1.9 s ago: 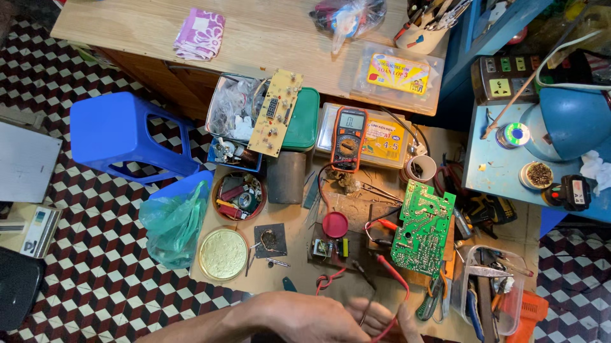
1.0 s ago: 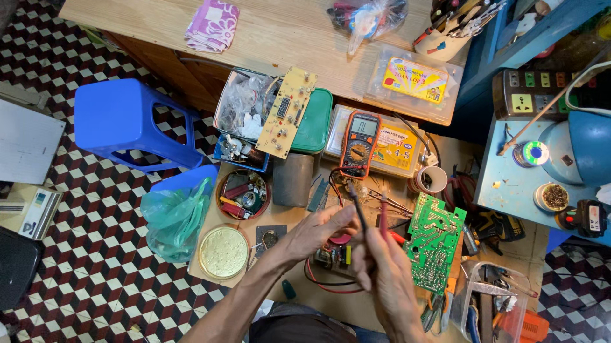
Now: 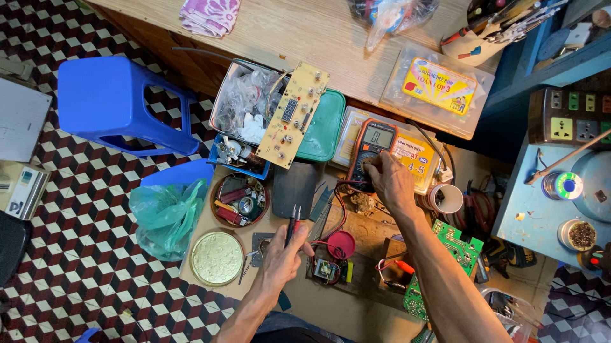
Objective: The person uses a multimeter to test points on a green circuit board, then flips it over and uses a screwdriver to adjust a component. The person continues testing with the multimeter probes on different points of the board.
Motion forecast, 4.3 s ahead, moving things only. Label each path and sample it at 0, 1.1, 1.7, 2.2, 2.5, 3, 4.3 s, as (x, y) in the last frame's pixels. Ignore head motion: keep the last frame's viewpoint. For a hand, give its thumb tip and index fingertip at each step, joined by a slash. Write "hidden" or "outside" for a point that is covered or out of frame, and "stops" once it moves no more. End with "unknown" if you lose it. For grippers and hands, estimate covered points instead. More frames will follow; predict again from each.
red multimeter probe: (297, 227) (354, 169) (356, 168) (361, 278) outside outside outside
black multimeter probe: (291, 227) (350, 170) (351, 168) (351, 279) (372, 317) (386, 335) (351, 292)
orange digital multimeter: (372, 152) (380, 153) (380, 153) (378, 169) stops
left hand: (301, 227)/(301, 239) (367, 159)/(361, 166) (367, 158)/(362, 170) (362, 283)/(366, 277) (382, 330)/(387, 323) (388, 342)/(383, 339) (342, 272)/(361, 261)
right hand: (362, 161)/(374, 161) (363, 154)/(377, 157) (364, 152)/(379, 156) (373, 280)/(361, 271) outside outside/(405, 326) outside

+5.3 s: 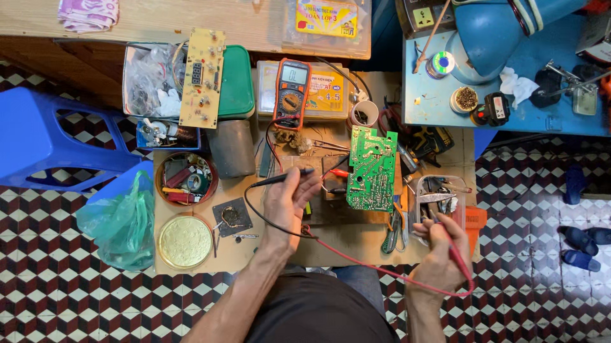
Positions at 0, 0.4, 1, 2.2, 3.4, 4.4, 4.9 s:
red multimeter probe: (453, 250) (464, 226) (424, 180) (409, 180) (408, 180) (407, 179) (413, 179)
black multimeter probe: (282, 177) (249, 163) (313, 181) (314, 200) stops
left hand: (290, 171)/(302, 169) (261, 162)/(268, 156) (326, 175)/(327, 172) (327, 194)/(328, 193) stops
right hand: (438, 228)/(440, 218) (447, 204)/(453, 201) (417, 172)/(410, 164) (401, 173)/(394, 165) (403, 172)/(395, 164) (404, 173)/(396, 165) (410, 172)/(401, 164)

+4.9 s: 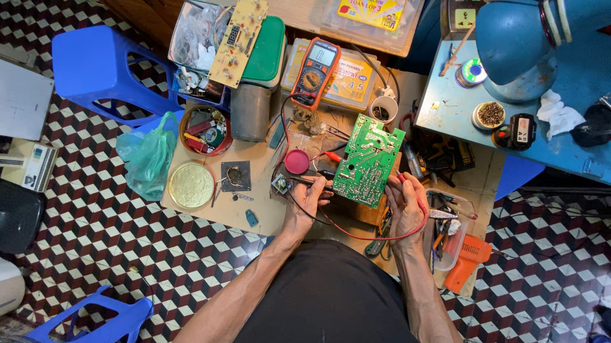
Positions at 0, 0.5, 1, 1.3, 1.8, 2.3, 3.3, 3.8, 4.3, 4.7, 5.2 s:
red multimeter probe: (412, 191) (413, 193) (417, 203) (416, 222) (388, 229) (378, 221) (387, 221) (388, 232) stops
left hand: (320, 179)/(324, 180) (320, 180)/(324, 181) (319, 177)/(325, 179) (318, 179)/(324, 181) (323, 188)/(331, 188) (325, 182)/(332, 183) (318, 181)/(318, 181) (332, 199)/(328, 201) stops
right hand: (409, 182)/(405, 173) (410, 183)/(404, 174) (414, 192)/(411, 182) (412, 214)/(412, 203) (369, 217)/(389, 209) (368, 206)/(384, 194) (360, 206)/(394, 204) (378, 218)/(389, 214) (381, 217)/(393, 213) (383, 214)/(397, 209) (386, 215)/(399, 210)

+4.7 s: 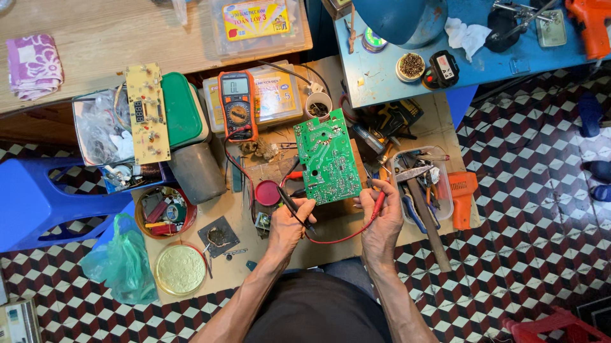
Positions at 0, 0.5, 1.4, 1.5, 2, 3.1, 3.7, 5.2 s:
red multimeter probe: (379, 204) (380, 204) (372, 201) (372, 199) (379, 208) (360, 196) (358, 190) (361, 190)
black multimeter probe: (288, 202) (290, 203) (295, 200) (297, 200) (298, 215) (293, 212) (298, 213) (301, 206)
left hand: (311, 202)/(313, 205) (311, 202)/(314, 204) (312, 199)/(311, 199) (313, 198)/(312, 198) (306, 211)/(303, 200) (308, 199)/(312, 194) (316, 200)/(313, 194) (318, 192)/(315, 190)
right hand: (364, 193)/(373, 182) (367, 193)/(375, 182) (361, 192)/(369, 182) (363, 191)/(369, 181) (367, 199)/(364, 188) (347, 196)/(344, 188) (345, 193)/(340, 183) (345, 190)/(342, 183)

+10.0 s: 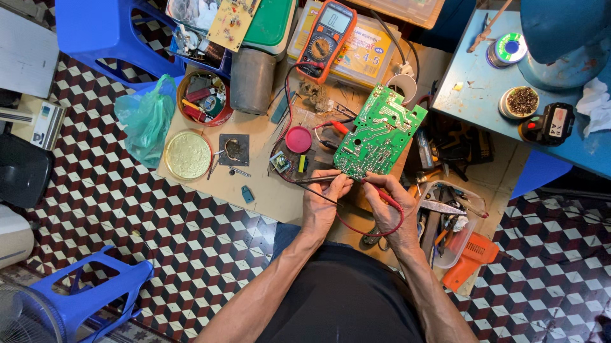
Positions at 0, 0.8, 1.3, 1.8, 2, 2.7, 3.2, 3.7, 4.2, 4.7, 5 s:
red multimeter probe: (385, 195) (383, 197) (385, 197) (385, 197) (385, 197) (383, 189) (384, 184) (386, 178) (384, 173) (389, 175) (389, 173)
black multimeter probe: (319, 179) (319, 183) (319, 182) (318, 182) (318, 182) (321, 173) (324, 172) (325, 170) (324, 155) stops
green circuit board: (378, 134) (378, 134) (378, 134) (378, 134) (378, 134) (378, 134) (378, 134) (378, 134) (389, 129) stops
left hand: (340, 177)/(339, 174) (339, 180)/(339, 177) (341, 179)/(340, 177) (341, 179)/(340, 177) (341, 178)/(340, 177) (342, 170)/(344, 176) (344, 168)/(344, 171) (345, 167)/(346, 172) (344, 154)/(344, 153) (343, 157)/(342, 155) (343, 158)/(343, 157)
right hand: (367, 187)/(366, 180) (367, 189)/(365, 182) (367, 189)/(366, 182) (367, 189)/(365, 182) (366, 190)/(365, 183) (366, 181)/(364, 176) (368, 177)/(366, 174) (368, 172)/(368, 172) (366, 168)/(367, 166) stops

